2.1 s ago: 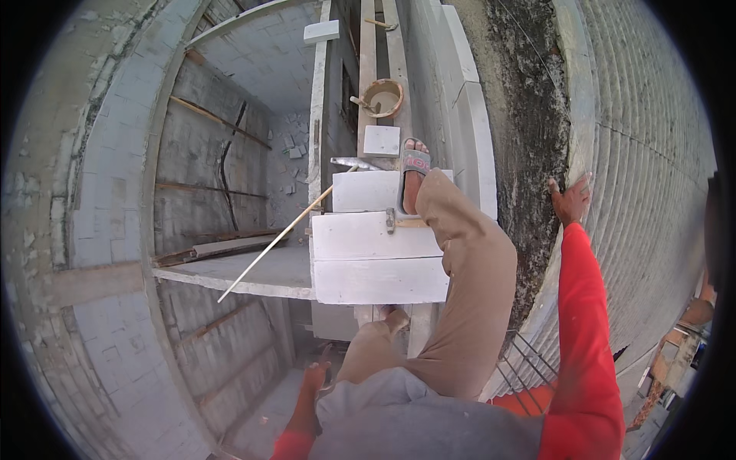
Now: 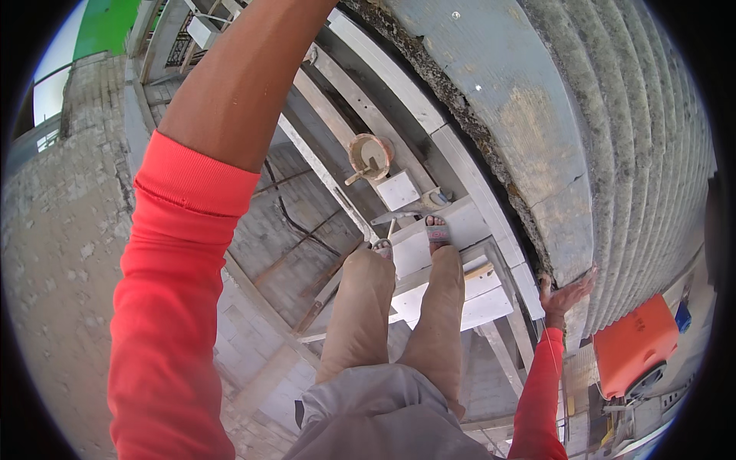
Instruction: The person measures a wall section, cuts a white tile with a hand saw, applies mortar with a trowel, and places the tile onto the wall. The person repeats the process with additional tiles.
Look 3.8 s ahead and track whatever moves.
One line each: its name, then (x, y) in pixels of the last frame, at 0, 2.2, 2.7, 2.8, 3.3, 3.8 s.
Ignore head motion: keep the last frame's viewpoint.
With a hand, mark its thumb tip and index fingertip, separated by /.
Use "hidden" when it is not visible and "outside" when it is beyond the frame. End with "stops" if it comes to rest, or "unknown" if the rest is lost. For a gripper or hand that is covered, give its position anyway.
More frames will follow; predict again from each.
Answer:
black and orange tape measure: hidden hidden hidden hidden outside (227, 89)
right hand: (547, 272)/(593, 268) (556, 61)/(600, 73) (623, 103)/(638, 109) (631, 127)/(652, 131) (639, 176)/(662, 187) unknown

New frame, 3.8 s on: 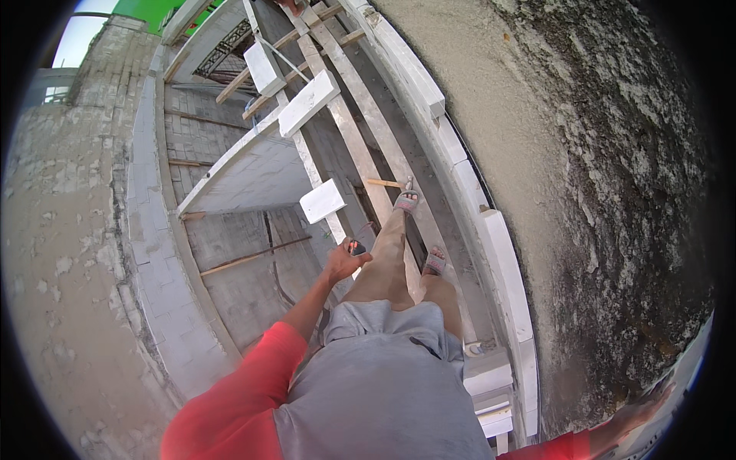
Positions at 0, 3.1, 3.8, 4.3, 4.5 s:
black and orange tape measure: (355, 247) (360, 136) (415, 126) (410, 80) (415, 86)
left hand: (370, 260)/(354, 248) (374, 136)/(370, 141) (419, 136)/(409, 128) (415, 90)/(408, 86) (420, 97)/(413, 90)

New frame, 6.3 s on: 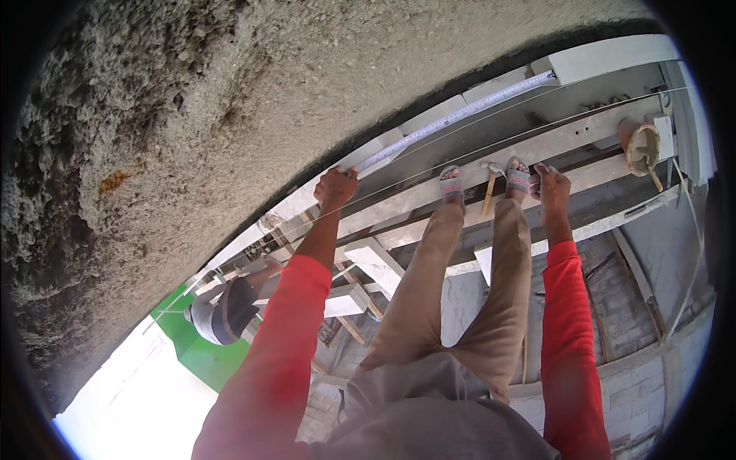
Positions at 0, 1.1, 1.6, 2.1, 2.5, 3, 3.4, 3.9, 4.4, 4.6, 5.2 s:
black and orange tape measure: (344, 174) (341, 205) (364, 259) (457, 268) hidden hidden hidden hidden hidden hidden hidden
left hand: (357, 171)/(340, 172) (350, 204)/(344, 206) (375, 260)/(374, 255) (475, 274)/(468, 257) unknown
right hand: (540, 164)/(536, 172) (486, 238)/(481, 247) (544, 252)/(521, 246) (495, 317)/(470, 307) (538, 337)/(523, 330) (514, 312)/(509, 310) (549, 308)/(544, 306) (573, 292)/(564, 292) (644, 278)/(637, 276) (685, 274)/(677, 270) (630, 294)/(626, 292)

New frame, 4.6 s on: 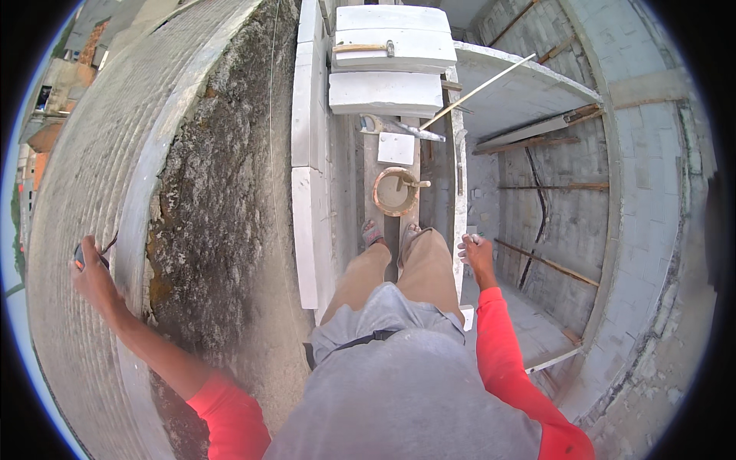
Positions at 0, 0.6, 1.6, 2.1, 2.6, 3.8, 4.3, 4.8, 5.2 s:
black and orange tape measure: (83, 254) (100, 248) hidden hidden hidden (338, 120) (331, 103) (347, 115) (351, 100)
orange mortar bucket with trowel: (396, 192) (396, 192) (396, 192) (396, 191) (407, 155) (453, 57) stops
long white block: (385, 90) (385, 90) (385, 90) (385, 90) (385, 90) (385, 90) (384, 101) (395, 108) (397, 111)
left hand: (88, 244)/(92, 249) (112, 235)/(96, 246) (90, 259)/(82, 279) (151, 192)/(137, 210) (152, 172)/(139, 189) (347, 117)/(339, 120) (338, 96)/(333, 100) (353, 106)/(347, 109) (362, 102)/(351, 104)
right hand: (464, 237)/(460, 242) (468, 284)/(466, 286) (375, 219)/(381, 216) (387, 207)/(392, 210) (406, 155)/(410, 165) (453, 91)/(462, 98) (432, 97)/(443, 107) (451, 107)/(463, 116) (377, 97)/(377, 104)

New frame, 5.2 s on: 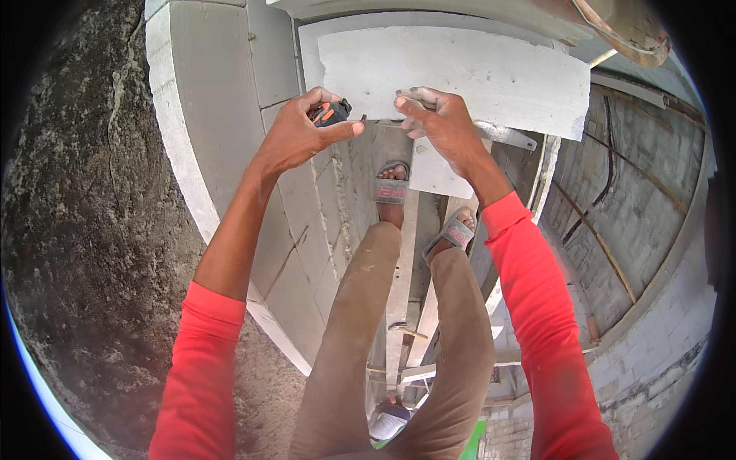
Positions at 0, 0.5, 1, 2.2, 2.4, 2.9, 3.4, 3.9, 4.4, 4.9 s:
black and orange tape measure: (330, 113) (289, 85) (299, 54) (309, 50) (309, 48) (308, 48) (307, 47) (307, 47) (310, 92) (348, 252)
left hand: (359, 128)/(335, 115) (321, 91)/(296, 93) (309, 59)/(310, 57) (320, 49)/(318, 49) (320, 50)/(319, 48) (318, 50)/(316, 48) (320, 51)/(319, 49) (320, 51)/(317, 50) (317, 99)/(313, 101) (362, 237)/(362, 243)
right hand: (404, 100)/(406, 107) (485, 57)/(485, 60) (546, 57)/(541, 58) (561, 74)/(558, 58) (559, 76)/(558, 61) (560, 80)/(557, 65) (561, 80)/(558, 65) (560, 82)/(558, 67) (550, 125)/(548, 111) (567, 207)/(563, 185)

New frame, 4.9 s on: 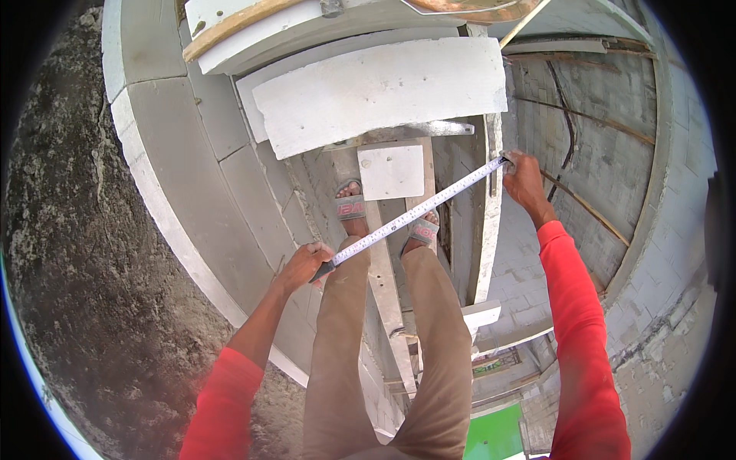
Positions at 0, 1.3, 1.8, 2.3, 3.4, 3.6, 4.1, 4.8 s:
black and orange tape measure: (321, 269) hidden hidden hidden hidden outside stops
small square white block: (391, 171) (391, 171) (388, 170) (456, 214) (492, 238) (496, 237) (508, 236) (508, 236)
hand saw: (403, 132) (403, 132) (403, 132) (403, 132) (403, 132) (403, 132) (389, 122) (394, 165)
left hand: (329, 253)/(331, 258) (294, 151)/(288, 142) (376, 164)/(349, 161) (432, 185)/(417, 176) (425, 76)/(428, 64) (429, 115)/(430, 110) (347, 147)/(337, 125) (321, 170)/(320, 172)
right hand: (510, 175)/(501, 157) (422, 184)/(421, 187) (398, 166)/(422, 166) (467, 230)/(475, 214) (492, 247)/(490, 253) (498, 244)/(502, 250) (453, 131)/(448, 127) (491, 150)/(479, 146)

